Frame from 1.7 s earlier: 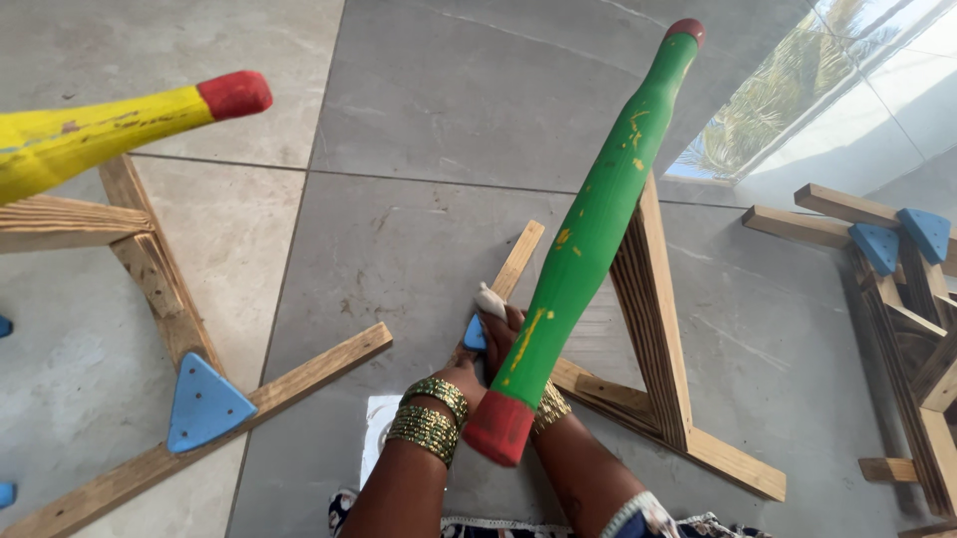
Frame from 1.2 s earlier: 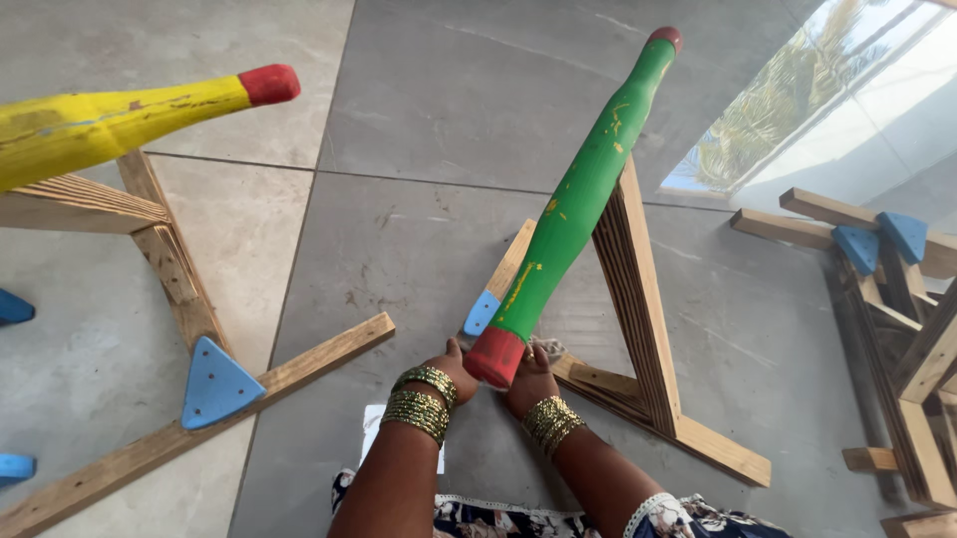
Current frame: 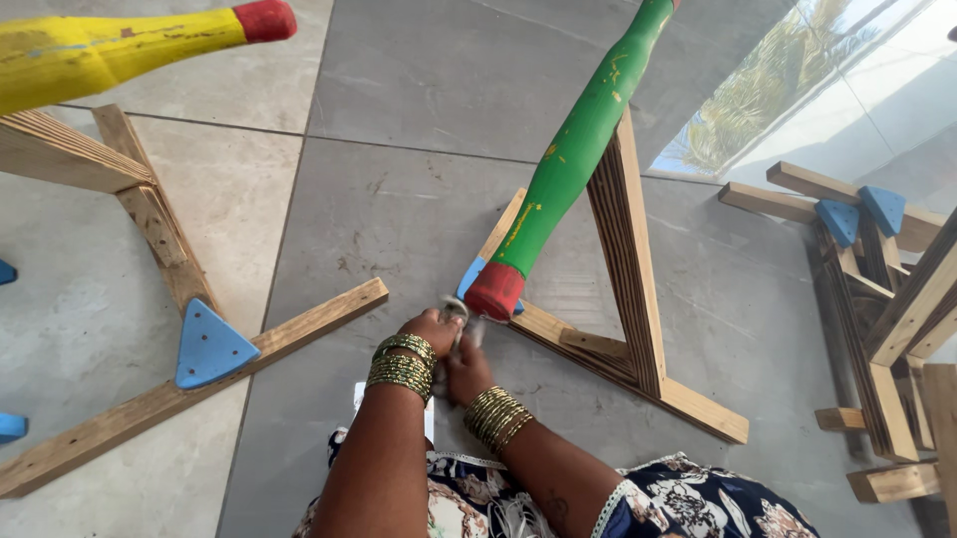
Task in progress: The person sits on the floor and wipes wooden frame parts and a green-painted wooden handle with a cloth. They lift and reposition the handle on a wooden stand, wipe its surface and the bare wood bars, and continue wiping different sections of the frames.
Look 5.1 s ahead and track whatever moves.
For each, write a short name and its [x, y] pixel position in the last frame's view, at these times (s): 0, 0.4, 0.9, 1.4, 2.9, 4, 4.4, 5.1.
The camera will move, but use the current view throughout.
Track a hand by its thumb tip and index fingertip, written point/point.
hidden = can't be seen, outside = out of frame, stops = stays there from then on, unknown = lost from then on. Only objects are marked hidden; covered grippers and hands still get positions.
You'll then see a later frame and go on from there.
wooden walker frame with green handle: [624, 247] [625, 251] [617, 249] [613, 253] [587, 252] [536, 226] [531, 244] [525, 248]
off-white wiping cloth: [456, 311] [533, 304] [552, 346] [537, 312] [552, 354] [636, 330] [624, 356] [630, 345]
left hand: [465, 316]/[440, 315] [472, 322]/[438, 320] [474, 350]/[444, 325] [481, 356]/[453, 332] [486, 362]/[465, 314] [556, 350]/[543, 309] [580, 361]/[563, 311] [585, 344]/[576, 319]
right hand: [445, 349]/[446, 329] [519, 334]/[521, 296] [567, 381]/[564, 368] [518, 350]/[521, 328] [580, 389]/[565, 360] [647, 364]/[639, 330] [615, 393]/[632, 358] [637, 354]/[615, 336]

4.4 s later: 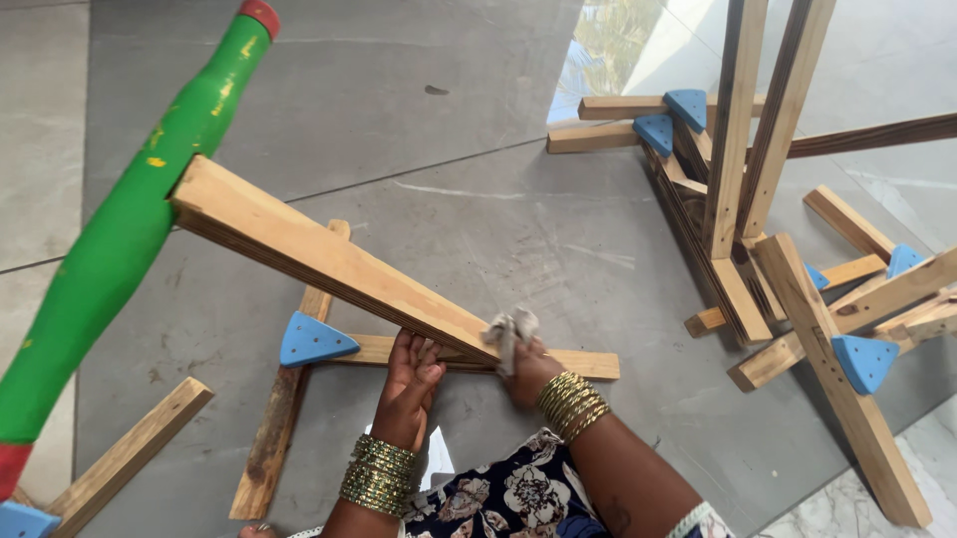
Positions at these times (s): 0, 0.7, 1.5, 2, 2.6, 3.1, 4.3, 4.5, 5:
wooden walker frame with green handle: [347, 272] [345, 277] [373, 266] [349, 253] [404, 262] [378, 243] [381, 251] stops
off-white wiping cloth: [510, 333] [499, 325] [500, 331] [273, 172] [509, 318] [342, 172] [473, 270] [502, 297] [513, 320]
left hand: [436, 367]/[414, 322] [434, 349]/[432, 323] [445, 334]/[452, 318] [461, 339]/[465, 330] [455, 328]/[460, 312] [462, 329]/[455, 310] [462, 339]/[459, 316] [462, 355]/[426, 335] [438, 377]/[401, 346]
right hand: [511, 373]/[520, 331] [505, 332]/[484, 321] [498, 302]/[486, 304] [296, 181]/[298, 181] [513, 297]/[504, 304] [366, 189]/[363, 192] [470, 297]/[472, 299] [502, 314]/[497, 309] [504, 375]/[517, 324]

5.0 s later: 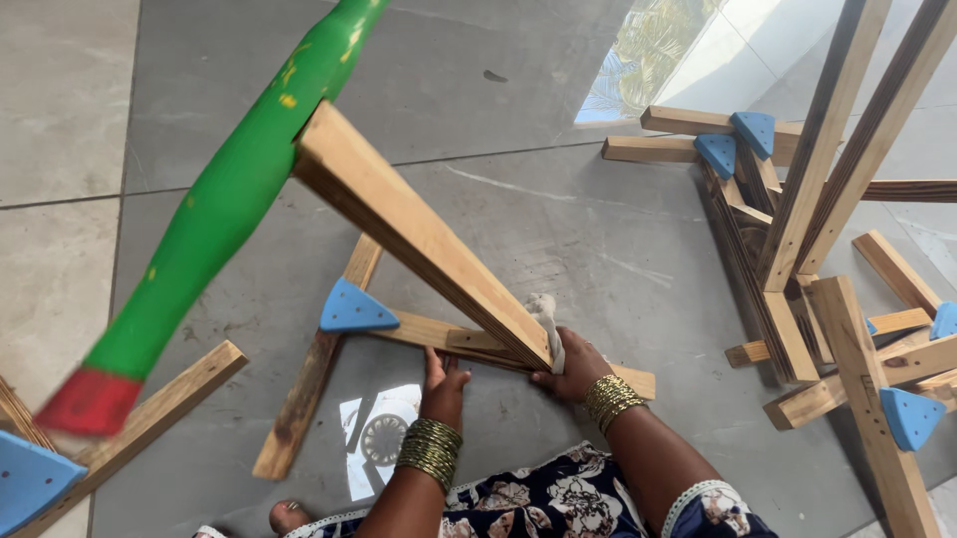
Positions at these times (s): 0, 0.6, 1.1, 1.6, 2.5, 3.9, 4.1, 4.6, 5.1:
wooden walker frame with green handle: [422, 239] [414, 183] [466, 157] [397, 177] [407, 202] [437, 151] [437, 152] [437, 161] [439, 159]
off-white wiping cloth: [547, 324] [527, 320] [509, 317] [442, 345] [453, 279] [406, 265] [377, 327] [427, 400] [434, 407]
left hand: [466, 371]/[428, 334] [484, 359]/[478, 349] [479, 349]/[480, 346] [407, 390]/[381, 377] [426, 402]/[374, 367] [381, 334]/[390, 333] [375, 329]/[366, 336] [379, 323]/[393, 344] [406, 347]/[406, 364]
right hand: [532, 379]/[550, 328] [500, 360]/[536, 327] [476, 364]/[510, 333] [443, 367]/[453, 348] [440, 330]/[447, 283] [402, 334]/[394, 288] [390, 389]/[381, 346] [414, 408]/[417, 405] [404, 461]/[393, 437]

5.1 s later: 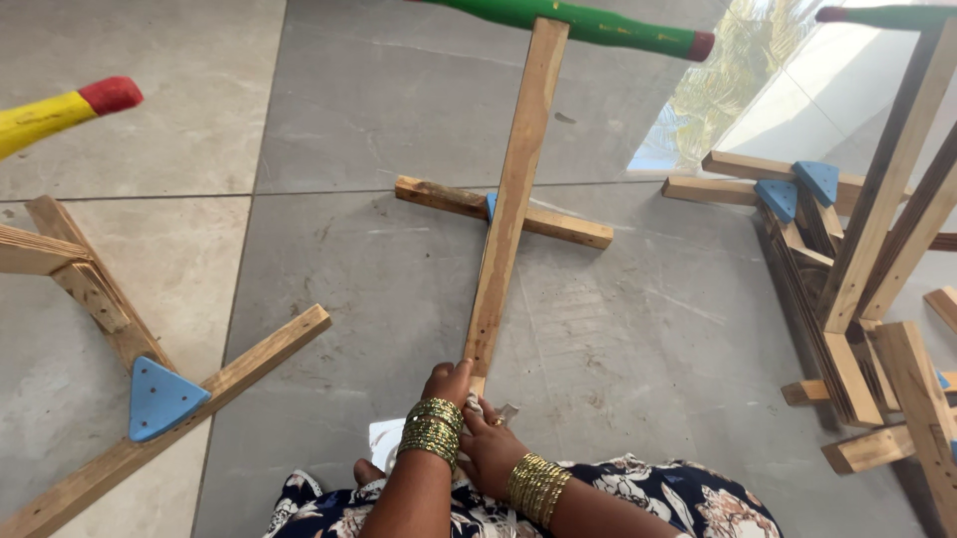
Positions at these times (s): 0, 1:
wooden walker frame with green handle: [516, 187] [521, 212]
off-white wiping cloth: [490, 411] [501, 378]
left hand: [471, 351]/[466, 370] [508, 373]/[484, 357]
right hand: [459, 457]/[450, 434] [480, 434]/[474, 404]

